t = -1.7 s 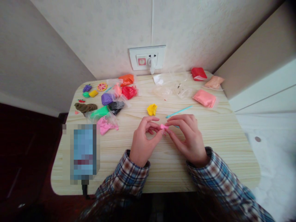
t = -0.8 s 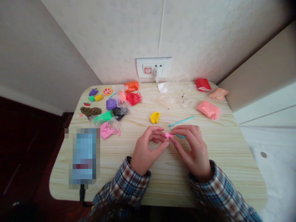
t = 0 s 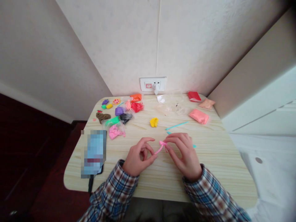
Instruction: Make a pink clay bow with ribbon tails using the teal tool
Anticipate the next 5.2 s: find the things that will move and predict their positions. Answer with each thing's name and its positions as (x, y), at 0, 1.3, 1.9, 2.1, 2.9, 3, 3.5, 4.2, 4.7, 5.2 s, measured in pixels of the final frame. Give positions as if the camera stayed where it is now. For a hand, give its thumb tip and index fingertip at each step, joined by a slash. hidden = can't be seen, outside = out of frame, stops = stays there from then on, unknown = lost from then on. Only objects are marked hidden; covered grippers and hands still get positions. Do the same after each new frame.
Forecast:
pink clay bow with ribbon tails: (162, 145) (157, 144) (158, 142) (158, 144) (158, 144) (156, 142) (153, 143) stops
teal plastic sculpting knife: (181, 139) (181, 139) (181, 139) (181, 139) (181, 139) (181, 139) (180, 142) (170, 154) (174, 152) (175, 152)
left hand: (157, 156)/(155, 141) (155, 146)/(159, 139) (156, 143)/(158, 139) (155, 143)/(158, 140) (155, 143)/(158, 141) (154, 142)/(156, 140) (151, 143)/(154, 140) (149, 146)/(153, 139) (156, 151)/(155, 135) (160, 153)/(157, 136)
right hand: (166, 146)/(163, 143) (180, 138)/(178, 136) (169, 149)/(167, 147) (164, 151)/(164, 151) (172, 147)/(171, 144) (179, 141)/(179, 137) (180, 141)/(181, 142) (169, 155)/(168, 155) (173, 153)/(173, 152) (173, 153)/(173, 153)

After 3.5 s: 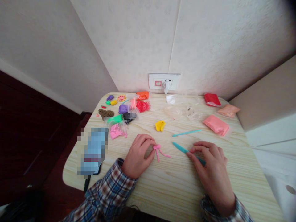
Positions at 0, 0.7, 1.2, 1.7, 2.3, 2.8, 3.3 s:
teal plastic sculpting knife: (189, 153) (175, 165) (181, 164) (181, 165) (177, 166) (171, 167) (171, 167)
left hand: (154, 149)/(158, 146) (153, 153)/(157, 145) (160, 159)/(160, 141) (164, 162)/(162, 142) (162, 157)/(160, 143) (158, 152)/(158, 146) (158, 152)/(157, 146)
right hand: (190, 153)/(190, 152) (175, 167)/(174, 167) (180, 165)/(179, 164) (180, 166)/(180, 165) (176, 168)/(175, 168) (171, 168)/(171, 173) (171, 168)/(171, 173)

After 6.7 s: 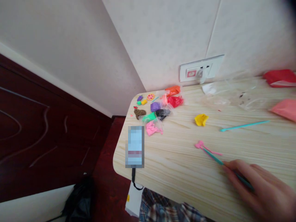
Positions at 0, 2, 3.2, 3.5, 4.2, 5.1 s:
teal plastic sculpting knife: (227, 167) (223, 163) (229, 166) (228, 165) (230, 166) (242, 169)
right hand: (226, 177)/(224, 173) (226, 167)/(226, 175) (229, 168)/(227, 172) (228, 167)/(231, 178) (229, 168)/(233, 179) (239, 169)/(238, 174)

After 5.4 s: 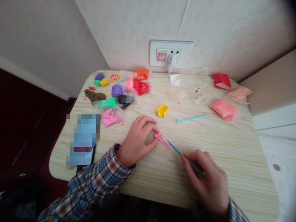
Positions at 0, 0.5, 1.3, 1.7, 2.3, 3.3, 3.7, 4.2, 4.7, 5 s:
pink clay bow with ribbon tails: (160, 137) (160, 135) (161, 133) (162, 132) (166, 140) (164, 139) (160, 136) stops
teal plastic sculpting knife: (185, 158) (185, 159) (190, 155) (191, 135) (193, 139) (185, 150) (198, 149) (201, 146) (188, 148) (185, 151)
left hand: (158, 136)/(159, 134) (158, 135)/(159, 133) (160, 133)/(161, 131) (163, 133)/(160, 129) (170, 141)/(165, 136) (165, 140)/(164, 138) (161, 136)/(161, 134) (160, 136)/(160, 133) (159, 135)/(162, 133) (156, 137)/(160, 130)
right hand: (183, 159)/(183, 163) (186, 163)/(185, 168) (188, 157)/(186, 157) (189, 136)/(185, 135) (175, 136)/(174, 136) (172, 151)/(172, 151) (191, 147)/(187, 146) (196, 144)/(191, 142) (187, 150)/(179, 144) (184, 153)/(178, 147)

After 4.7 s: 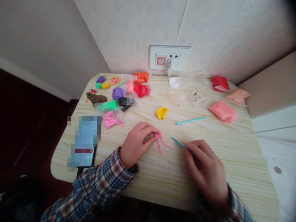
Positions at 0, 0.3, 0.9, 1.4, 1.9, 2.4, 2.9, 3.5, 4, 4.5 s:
teal plastic sculpting knife: (187, 149) (184, 153) (181, 152) (180, 152) (180, 152) (182, 150) stops
left hand: (158, 137)/(161, 135) (156, 139)/(159, 132) (157, 151)/(164, 145) (157, 151)/(164, 144) stops
right hand: (186, 151)/(178, 145) (183, 155)/(177, 149) (182, 155)/(180, 157) (181, 155)/(178, 157) (182, 155)/(179, 156) (187, 153)/(182, 154) stops

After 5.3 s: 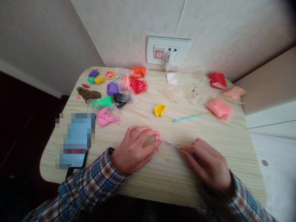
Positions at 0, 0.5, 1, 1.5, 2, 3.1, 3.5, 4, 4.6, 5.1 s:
teal plastic sculpting knife: (181, 148) (180, 149) (181, 149) (180, 149) (181, 150) (186, 150) stops
right hand: (185, 151)/(180, 152) (183, 152)/(178, 155) (184, 151)/(180, 153) (183, 152)/(180, 155) (184, 153)/(181, 155) (188, 152)/(184, 154) (187, 153)/(182, 153) (188, 153)/(182, 153) (189, 153)/(184, 154) (189, 155)/(185, 156)

